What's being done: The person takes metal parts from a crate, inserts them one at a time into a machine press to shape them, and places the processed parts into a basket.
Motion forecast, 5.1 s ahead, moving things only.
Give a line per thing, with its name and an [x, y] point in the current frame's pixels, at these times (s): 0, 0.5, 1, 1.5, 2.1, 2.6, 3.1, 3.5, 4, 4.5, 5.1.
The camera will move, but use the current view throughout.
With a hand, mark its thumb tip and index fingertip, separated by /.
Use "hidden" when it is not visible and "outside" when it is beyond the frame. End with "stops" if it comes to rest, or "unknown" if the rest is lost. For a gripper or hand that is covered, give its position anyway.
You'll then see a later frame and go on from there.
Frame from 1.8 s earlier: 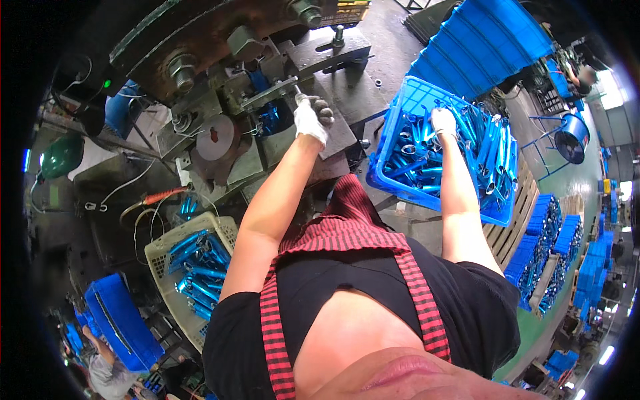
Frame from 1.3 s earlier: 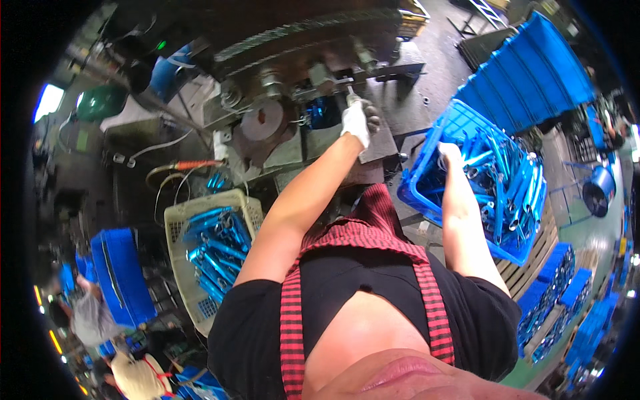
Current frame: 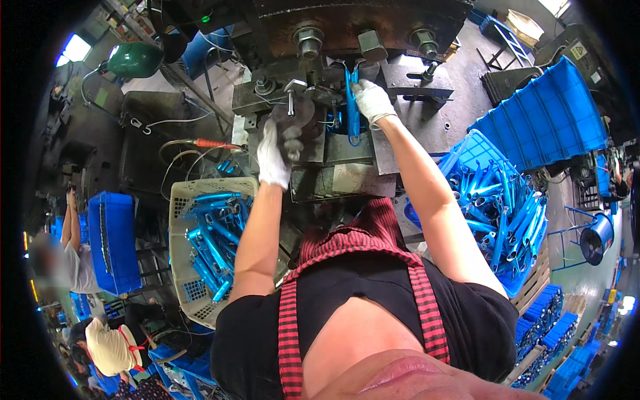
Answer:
steel clamp lever with handle: [293, 89] [369, 81] [363, 95] [369, 94] [295, 89] [295, 89] [329, 75] [334, 73] [345, 73] [376, 95] [376, 95]
blue forked metal tube: [353, 103] [358, 102] [363, 100] [363, 100] [356, 89] hidden hidden hidden hidden hidden hidden
blue forked metal tube: hidden hidden [532, 208] [535, 204] [393, 116] [356, 101] [353, 96] [351, 81] [353, 76] [351, 85] [351, 85]
left hand: [270, 123]/[282, 123] [377, 94]/[382, 106] [377, 107]/[387, 114] [385, 108]/[388, 115] [361, 111]/[357, 107] [275, 116]/[290, 117] [325, 90]/[334, 102] [336, 91]/[343, 100] [342, 88]/[349, 100] [384, 110]/[383, 115] [383, 110]/[387, 118]
right hand: [353, 83]/[357, 85] [383, 98]/[384, 102] [534, 203]/[535, 208] [534, 196]/[533, 200] [393, 97]/[396, 99] [355, 84]/[361, 87] [354, 83]/[360, 87] [352, 84]/[358, 87] [349, 87]/[354, 90] [436, 128]/[437, 131] [511, 184]/[517, 194]

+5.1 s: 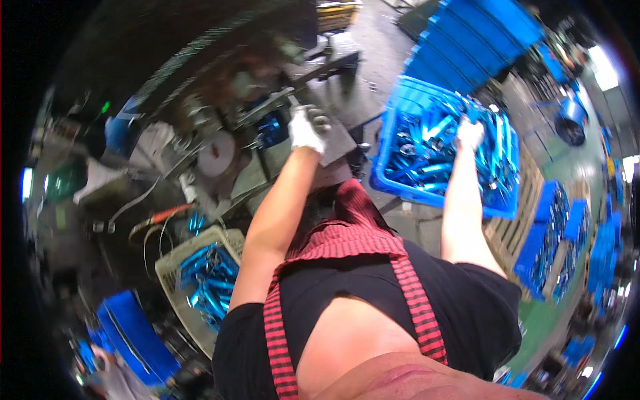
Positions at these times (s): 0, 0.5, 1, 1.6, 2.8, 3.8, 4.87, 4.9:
steel clamp lever with handle: [278, 98] [204, 132] [204, 132] [233, 95] [269, 92] [202, 133] [270, 100] [271, 100]
blue forked metal tube: [268, 124] [263, 102] [232, 172] hidden hidden hidden hidden hidden
blue forked metal tube: [470, 118] [343, 105] [282, 107] [262, 87] hidden hidden hidden hidden
blue forked metal tube: hidden hidden hidden hidden [440, 79] [264, 113] [251, 98] [251, 98]
left hand: [299, 104]/[305, 109] [274, 119]/[280, 121] [267, 155]/[261, 153] [241, 107]/[255, 117] [276, 98]/[288, 104] [205, 176]/[219, 164] [295, 105]/[305, 109] [297, 105]/[305, 109]
right hand: [462, 111]/[473, 117] [337, 86]/[341, 84] [270, 87]/[276, 86] [266, 94]/[274, 96] [442, 80]/[441, 91] [256, 94]/[264, 95] [479, 117]/[482, 120] [478, 118]/[482, 120]

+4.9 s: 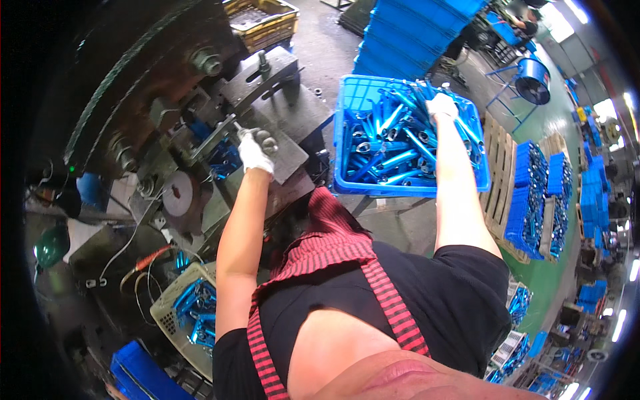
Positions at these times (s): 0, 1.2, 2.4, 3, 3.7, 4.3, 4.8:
steel clamp lever with handle: [221, 130] [164, 171] [223, 128] [224, 128] [171, 167] [175, 148] [222, 130]
blue forked metal tube: [202, 132] [193, 277] hidden hidden hidden hidden hidden
blue forked metal tube: [428, 95] [227, 139] [202, 131] [202, 131] [212, 155] hidden hidden
blue forked metal tube: hidden hidden hidden [390, 81] [241, 131] [219, 138] [202, 131]
left hand: [247, 129]/[255, 132] [192, 215]/[196, 204] [244, 128]/[257, 126] [245, 126]/[259, 129] [241, 156]/[239, 156] [182, 162]/[195, 165] [244, 130]/[255, 130]
right hand: [433, 100]/[438, 101] [213, 128]/[219, 122] [416, 87]/[418, 88] [386, 73]/[389, 77] [229, 118]/[234, 115] [210, 124]/[219, 123] [379, 101]/[381, 103]

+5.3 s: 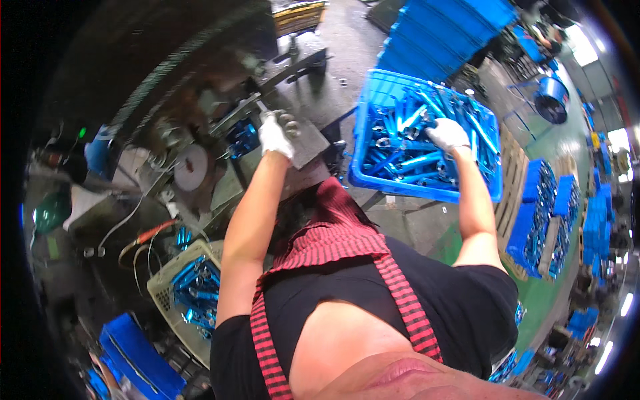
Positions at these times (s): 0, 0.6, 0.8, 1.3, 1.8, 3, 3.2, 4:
steel clamp lever with handle: [248, 104] [168, 158] [168, 158] [176, 139] [220, 99] [247, 105] [248, 103] [177, 152]
blue forked metal tube: [239, 135] [227, 108] [224, 138] hidden hidden hidden hidden hidden
blue forked metal tube: hidden [264, 134] [256, 117] [228, 126] [221, 104] [221, 104] [221, 104] [219, 117]
blue forked metal tube: hidden hidden hidden hidden hidden [447, 107] [460, 93] [266, 127]
left hand: [270, 109]/[280, 112] [242, 127]/[233, 129] [260, 138]/[253, 136] [188, 146]/[203, 148] [236, 100]/[251, 106] [270, 107]/[280, 110] [276, 106]/[284, 111] [239, 127]/[227, 134]
right hand: [431, 131]/[435, 130] [271, 100]/[273, 95] [253, 88]/[258, 87] [229, 99]/[236, 100] [242, 101]/[249, 100] [450, 121]/[454, 118] [448, 106]/[454, 102] [257, 111]/[264, 111]

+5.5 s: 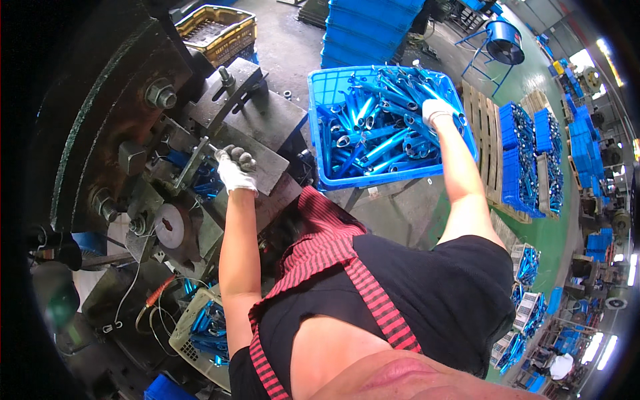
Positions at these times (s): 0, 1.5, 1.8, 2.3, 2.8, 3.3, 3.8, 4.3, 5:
steel clamp lever with handle: [198, 153] [149, 212] [150, 212] [155, 174] [152, 183] [189, 146] [198, 152] [200, 148] [157, 200]
blue forked metal tube: [180, 160] [197, 323] hidden hidden hidden hidden hidden hidden hidden
blue forked metal tube: hidden [200, 161] [195, 177] [182, 159] [188, 172] [181, 156] [181, 156] [181, 156] [192, 157]
blue forked metal tube: hidden hidden hidden hidden hidden hidden hidden [411, 75] [204, 178]
left hand: [217, 150]/[230, 146] [182, 252]/[187, 238] [161, 224]/[171, 220] [169, 178]/[183, 180] [163, 192]/[177, 191] [208, 140]/[222, 144] [219, 148]/[229, 142] [225, 144]/[235, 141] [215, 165]/[208, 172]
right hand: [427, 110]/[427, 111] [210, 138]/[208, 157] [189, 157]/[198, 152] [188, 155]/[195, 151] [187, 158]/[194, 150] [227, 135]/[223, 130] [425, 81]/[425, 85] [412, 79]/[423, 67] [217, 144]/[220, 139]

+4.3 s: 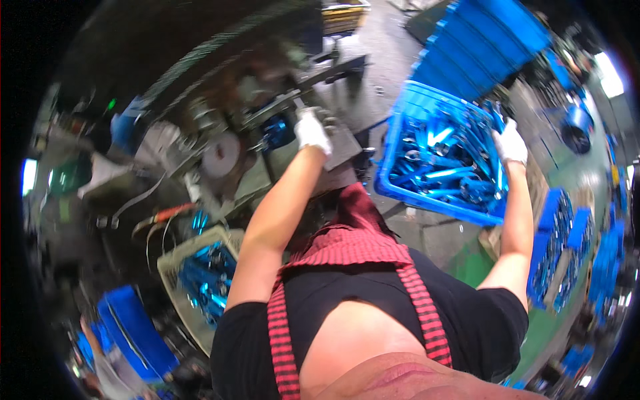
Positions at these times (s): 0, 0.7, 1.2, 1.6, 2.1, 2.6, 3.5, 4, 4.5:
steel clamp lever with handle: [284, 99] [213, 128] [212, 129] [265, 85] [276, 101] [283, 100] [207, 134] [228, 108] [255, 90]
blue forked metal tube: [275, 128] [268, 104] [203, 265] stops
blue forked metal tube: [499, 125] [296, 123] [259, 126] [235, 186] [214, 259] stops
blue forked metal tube: hidden hidden hidden hidden hidden [461, 114] [274, 115] [267, 111] hidden
left hand: [307, 107]/[318, 109] [285, 121]/[275, 125] [205, 157]/[221, 152] [271, 100]/[285, 108] [300, 107]/[312, 110] [303, 106]/[313, 111] [212, 174]/[235, 159] [235, 122]/[246, 127] [266, 100]/[278, 107]
right hand: [495, 128]/[507, 121] [304, 103]/[308, 99] [261, 97]/[269, 96] [284, 89]/[287, 90] [489, 140]/[493, 145] [458, 108]/[452, 122] [266, 101]/[274, 99] [264, 100]/[271, 100] [292, 93]/[295, 90]

